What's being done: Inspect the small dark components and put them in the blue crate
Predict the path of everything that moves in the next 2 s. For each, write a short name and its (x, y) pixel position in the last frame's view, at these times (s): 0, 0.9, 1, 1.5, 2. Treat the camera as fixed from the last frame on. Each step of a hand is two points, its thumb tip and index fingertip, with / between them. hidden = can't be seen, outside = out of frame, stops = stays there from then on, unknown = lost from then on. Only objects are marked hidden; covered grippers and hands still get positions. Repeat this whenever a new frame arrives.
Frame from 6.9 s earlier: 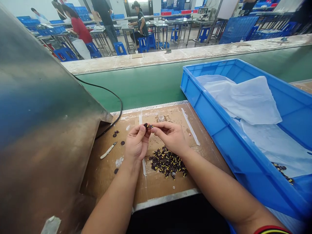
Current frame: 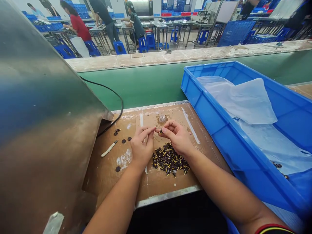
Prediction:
left hand: (154, 132)/(157, 128) (154, 133)/(153, 131) (155, 132)/(153, 130) (153, 132)/(151, 131) (151, 131)/(149, 127)
right hand: (162, 129)/(165, 128) (166, 128)/(165, 125) (166, 129)/(165, 126) (164, 130)/(162, 128) (158, 136)/(157, 130)

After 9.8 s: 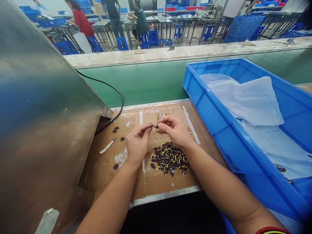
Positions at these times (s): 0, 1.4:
left hand: (152, 128)/(152, 125) (147, 127)/(145, 125)

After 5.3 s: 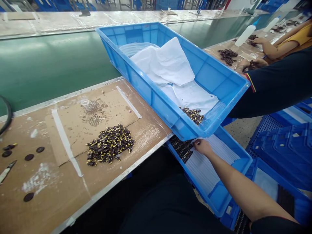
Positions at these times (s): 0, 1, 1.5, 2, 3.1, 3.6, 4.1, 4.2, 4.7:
dark round disc: hidden hidden hidden outside (55, 117) (52, 117) (55, 116) stops
small black and yellow component: hidden hidden hidden (84, 96) (81, 97) (79, 98) (84, 96) (78, 97) (51, 114)
right hand: (195, 143)/(194, 145) (115, 172)/(107, 173) (67, 166)/(71, 166) (80, 94)/(84, 93) (81, 97)/(81, 95) (80, 97)/(79, 96) (85, 94)/(86, 93) (78, 97)/(81, 95) (47, 111)/(57, 110)

